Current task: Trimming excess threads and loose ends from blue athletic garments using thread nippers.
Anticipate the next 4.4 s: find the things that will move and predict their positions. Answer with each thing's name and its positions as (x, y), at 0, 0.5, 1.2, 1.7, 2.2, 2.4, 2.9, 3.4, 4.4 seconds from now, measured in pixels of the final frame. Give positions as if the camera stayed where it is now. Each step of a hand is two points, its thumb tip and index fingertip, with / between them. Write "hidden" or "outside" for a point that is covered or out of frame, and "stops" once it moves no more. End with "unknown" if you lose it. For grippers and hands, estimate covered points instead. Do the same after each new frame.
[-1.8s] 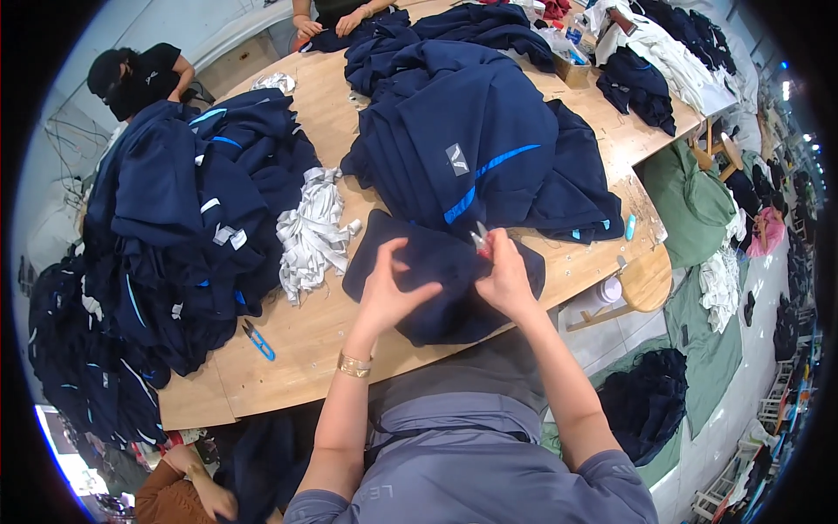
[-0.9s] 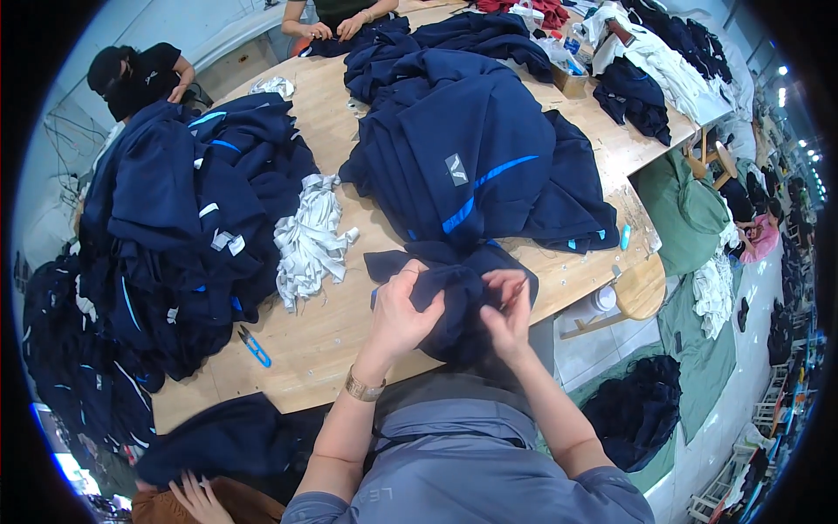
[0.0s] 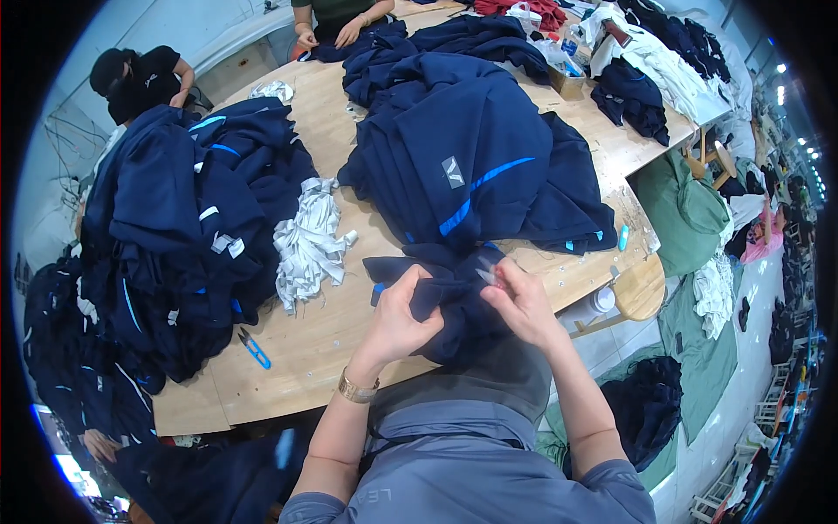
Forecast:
navy athletic garment: (452, 301) (447, 303) (452, 299) (480, 289) (486, 285) (465, 300) (466, 305) (453, 312) (449, 313)
red thread nippers: (490, 274) (470, 291) (477, 267) (578, 261) (650, 241) (620, 248) (584, 290) (522, 274) (556, 242)
left hand: (437, 308)/(433, 291) (439, 312)/(433, 292) (466, 320)/(445, 274) (470, 288)/(453, 268) (401, 290)/(424, 281) (389, 249)/(397, 251) (452, 291)/(447, 276) (450, 311)/(445, 302) (387, 259)/(398, 271)
right hand: (482, 289)/(504, 288) (464, 307)/(489, 294) (459, 296)/(481, 269) (521, 259)/(557, 258) (595, 228)/(621, 237) (563, 245)/(589, 251) (555, 285)/(574, 289) (492, 294)/(509, 267) (520, 269)/(542, 263)

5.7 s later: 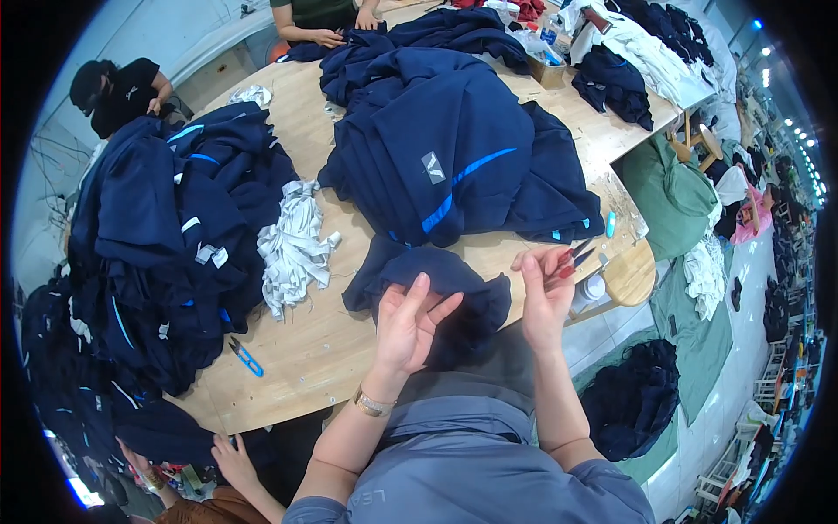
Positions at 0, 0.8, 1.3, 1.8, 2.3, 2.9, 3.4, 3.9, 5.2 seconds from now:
navy athletic garment: (439, 291) (440, 293) (440, 295) (441, 295) (435, 291) (430, 304) (427, 307) (428, 310) (451, 308)
red thread nippers: (568, 262) (477, 293) (478, 293) (474, 289) (469, 285) hidden hidden hidden (525, 253)
left hand: (420, 276)/(431, 267) (419, 279)/(431, 268) (419, 278)/(432, 268) (430, 285)/(438, 270) (441, 293)/(441, 280) (397, 276)/(415, 262) (415, 266)/(418, 258) (406, 265)/(413, 264) (435, 303)/(423, 285)
right hand: (523, 261)/(541, 273) (466, 308)/(497, 298) (467, 309)/(497, 297) (464, 305)/(492, 294) (462, 302)/(487, 290) unknown

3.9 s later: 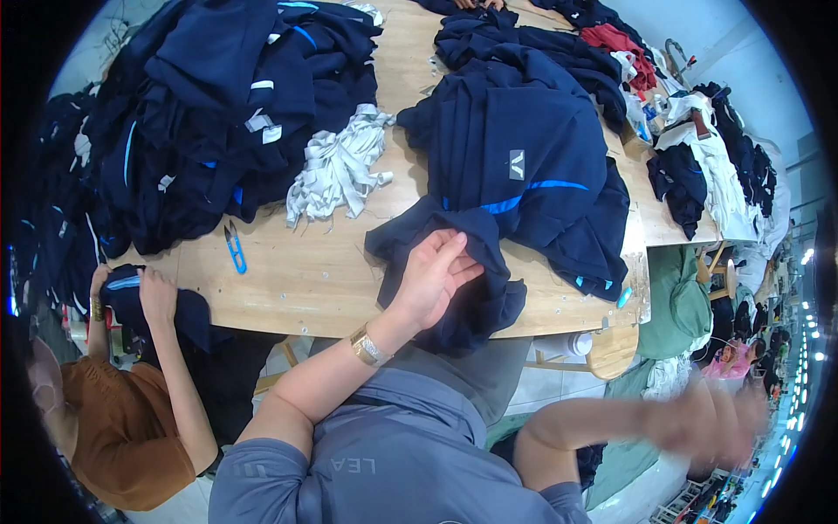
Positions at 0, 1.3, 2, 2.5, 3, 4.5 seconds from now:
navy athletic garment: (458, 288) (478, 297) (474, 301) (472, 306) (473, 306) (466, 297)
red thread nippers: hidden (563, 284) (547, 259) (520, 277) hidden (508, 281)
left hand: (462, 236)/(468, 238) (469, 285)/(463, 262) (471, 285)/(464, 263) (467, 284)/(466, 265) (469, 280)/(470, 260) (466, 280)/(476, 259)
right hand: (649, 333)/(651, 312) (523, 288)/(551, 283) (497, 259)/(525, 269) (494, 259)/(514, 263) (489, 270)/(519, 272) (499, 291)/(524, 292)

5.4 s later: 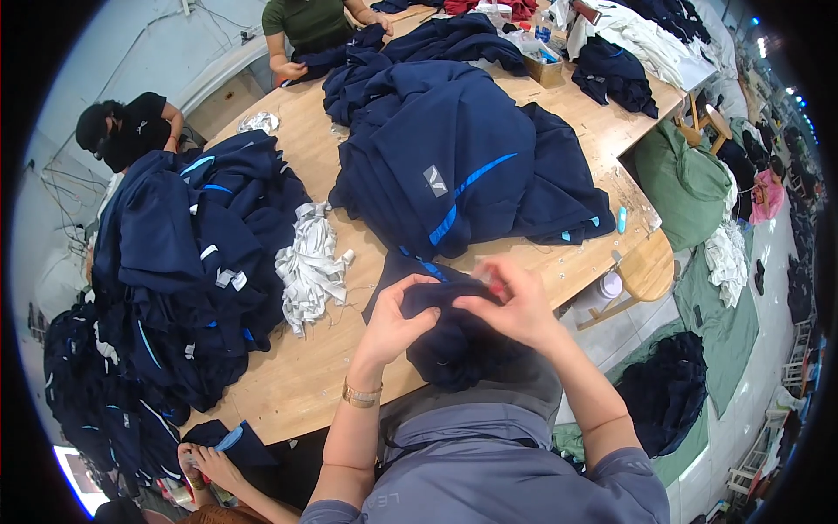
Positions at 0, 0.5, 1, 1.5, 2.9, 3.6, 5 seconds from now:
red thread nippers: (488, 276) (485, 286) (501, 272) (473, 294) (469, 268) (468, 261) (481, 293)
left hand: (439, 312)/(441, 292) (441, 310)/(439, 290) (431, 310)/(436, 287) (436, 311)/(441, 289) (446, 298)/(443, 291) (454, 307)/(459, 286) (451, 310)/(453, 295)
right hand: (469, 288)/(479, 274) (456, 284)/(462, 276) (486, 286)/(502, 285) (463, 310)/(491, 300) (452, 296)/(456, 283) (465, 277)/(480, 287) (479, 312)/(503, 293)

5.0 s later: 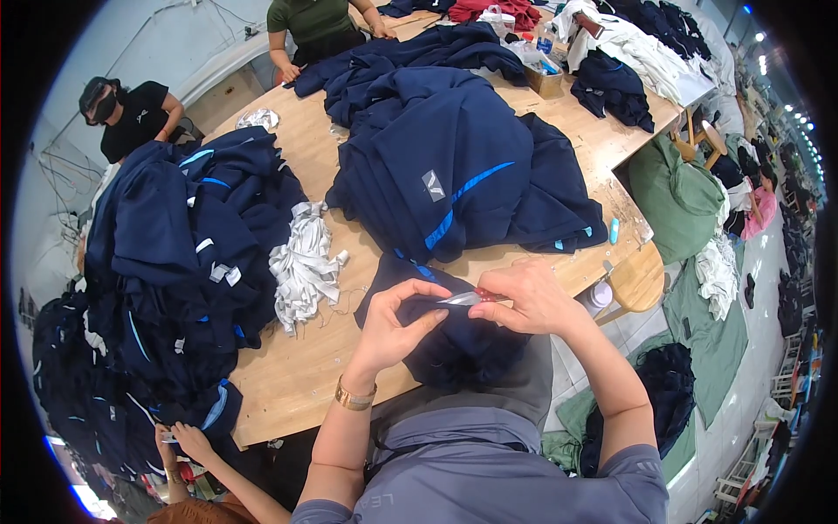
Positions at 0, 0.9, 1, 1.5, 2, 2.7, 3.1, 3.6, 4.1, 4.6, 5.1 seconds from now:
navy athletic garment: (452, 330) (465, 319) (475, 327) (463, 320) (448, 307) (483, 324) (451, 312) (448, 315) (445, 318) (442, 322) (440, 324)
red thread nippers: (473, 299) (476, 266) (484, 271) (496, 269) (508, 266) (480, 281) (511, 263) (490, 266) (470, 269) (459, 273) (462, 260)
left hand: (443, 315)/(445, 300) (460, 291)/(454, 264) (454, 286)/(454, 273) (398, 275)/(408, 264) (276, 256)/(233, 239) (451, 314)/(447, 295) (427, 335)/(429, 320) (419, 303)/(415, 267) (389, 298)/(389, 276) (422, 292)/(417, 268) (412, 308)/(408, 267)
right hand: (471, 317)/(495, 299) (456, 299)/(475, 276) (463, 309)/(477, 279) (477, 300)/(492, 275) (494, 289)/(514, 268) (475, 315)/(494, 288) (502, 280)/(524, 268) (431, 299)/(440, 283) (458, 290)/(482, 271) (450, 296)/(473, 275) (439, 289)/(458, 262)

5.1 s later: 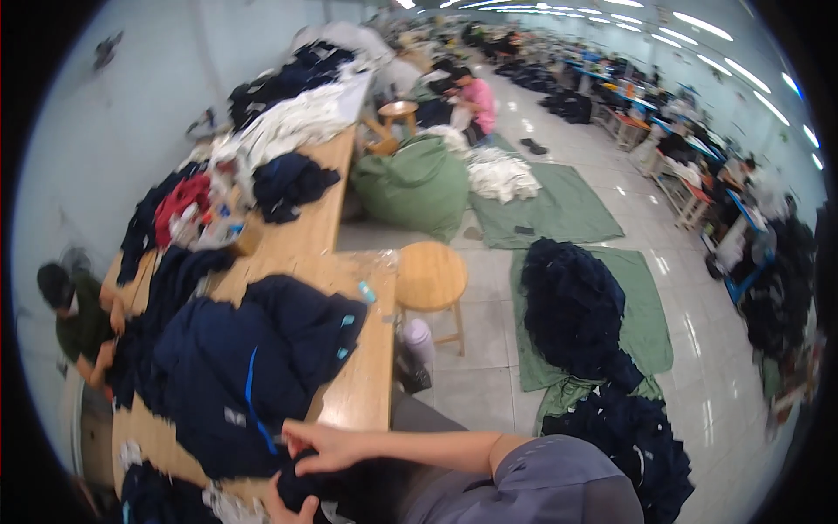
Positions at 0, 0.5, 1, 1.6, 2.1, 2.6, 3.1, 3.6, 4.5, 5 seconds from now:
red thread nippers: (291, 443) (320, 386) (307, 437) (312, 434) (306, 428) (313, 452) (316, 455) (304, 438) (301, 450) (291, 421)
left hand: (311, 493)/(283, 471) (308, 475)/(304, 475) (310, 473)/(302, 474) (308, 481)/(293, 467) (300, 476)/(292, 469) (304, 477)/(299, 470) (308, 477)/(301, 468) (312, 474)/(301, 466) (335, 479)/(299, 470) (313, 479)/(311, 471)
right hand: (301, 472)/(290, 446) (317, 423)/(322, 403) (315, 471)/(303, 448) (310, 466)/(307, 445) (305, 447)/(312, 433) (319, 466)/(324, 441) (322, 467)/(325, 443) (315, 460)/(318, 441) (302, 467)/(302, 451) (294, 455)/(303, 437)

